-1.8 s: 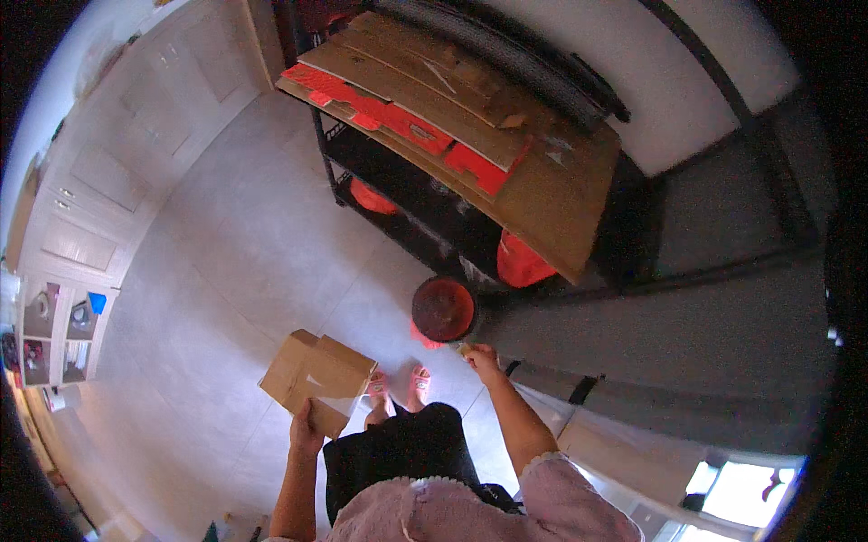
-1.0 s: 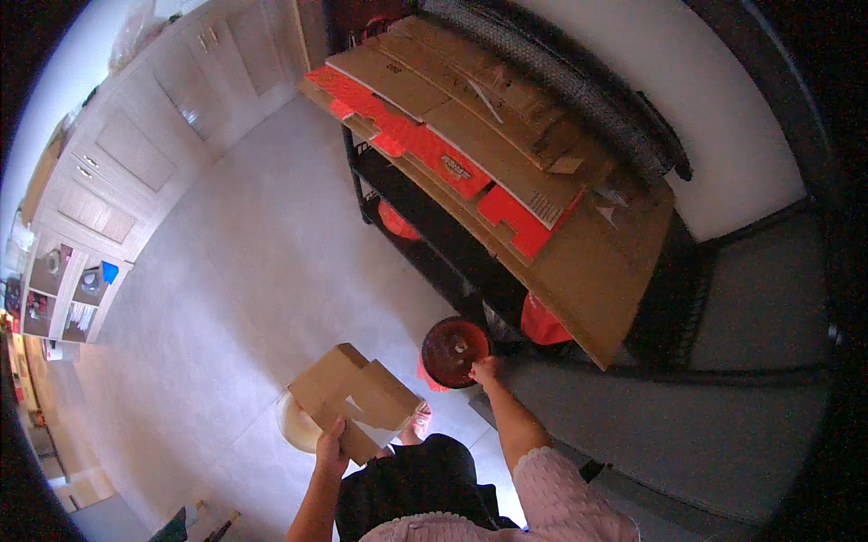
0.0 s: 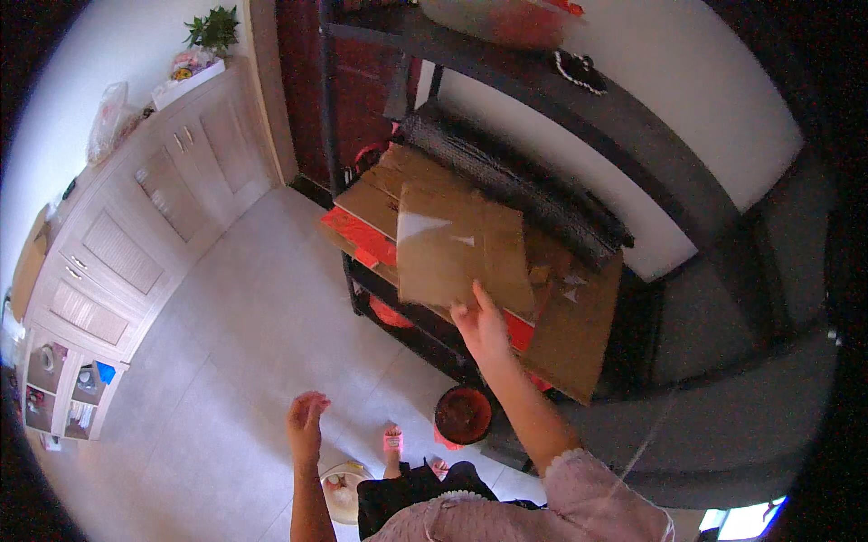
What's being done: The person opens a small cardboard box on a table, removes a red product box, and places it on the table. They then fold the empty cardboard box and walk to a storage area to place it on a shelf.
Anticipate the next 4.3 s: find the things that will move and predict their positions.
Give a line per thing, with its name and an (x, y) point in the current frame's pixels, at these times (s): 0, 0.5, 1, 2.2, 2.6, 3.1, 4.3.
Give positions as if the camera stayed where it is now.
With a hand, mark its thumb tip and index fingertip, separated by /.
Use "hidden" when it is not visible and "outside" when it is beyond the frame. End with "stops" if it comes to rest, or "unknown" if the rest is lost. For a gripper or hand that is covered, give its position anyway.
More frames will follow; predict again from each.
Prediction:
flattened small cardboard box: (461, 252) (442, 209) (463, 179) (470, 236) (470, 236) (470, 236) hidden
left hand: (316, 403)/(317, 396) (318, 432)/(320, 431) (308, 441)/(310, 441) outside outside outside outside
right hand: (472, 289)/(465, 281) (447, 214)/(441, 212) (470, 183)/(463, 184) (481, 478)/(478, 476) (492, 487)/(489, 484) (466, 496)/(469, 491) (412, 473)/(419, 474)

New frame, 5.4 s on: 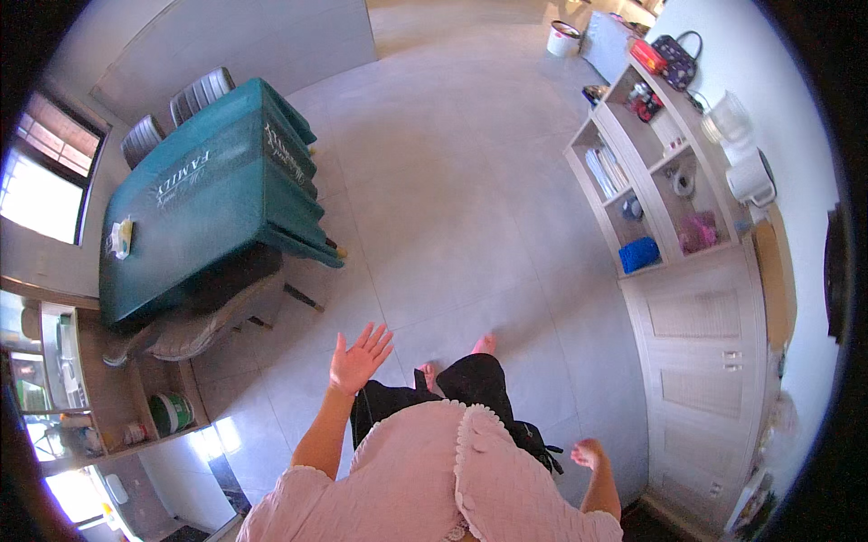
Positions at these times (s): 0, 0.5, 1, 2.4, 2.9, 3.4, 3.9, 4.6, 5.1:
left hand: (341, 335)/(374, 327) (415, 167)/(463, 155) (427, 41)/(443, 36) outside outside outside outside outside outside
right hand: (576, 444)/(575, 444) (616, 244)/(614, 247) (606, 198)/(607, 201) outside outside outside outside outside outside

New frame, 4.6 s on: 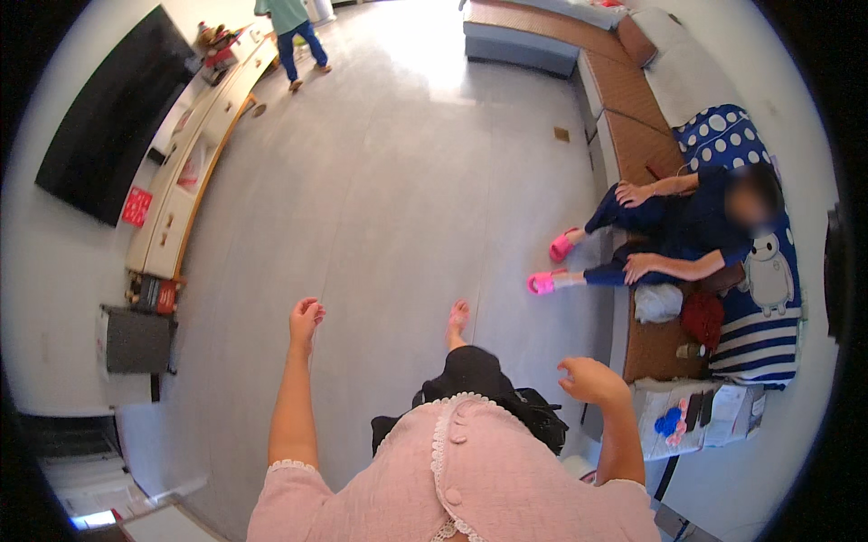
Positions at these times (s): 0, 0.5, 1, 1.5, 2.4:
left hand: (317, 308)/(318, 307) (350, 329)/(353, 332) (389, 52)/(390, 55) (386, 91)/(388, 92) (394, 10)/(395, 11)
right hand: (562, 381)/(562, 368) (522, 140)/(520, 138) (529, 62)/(531, 66) outside outside

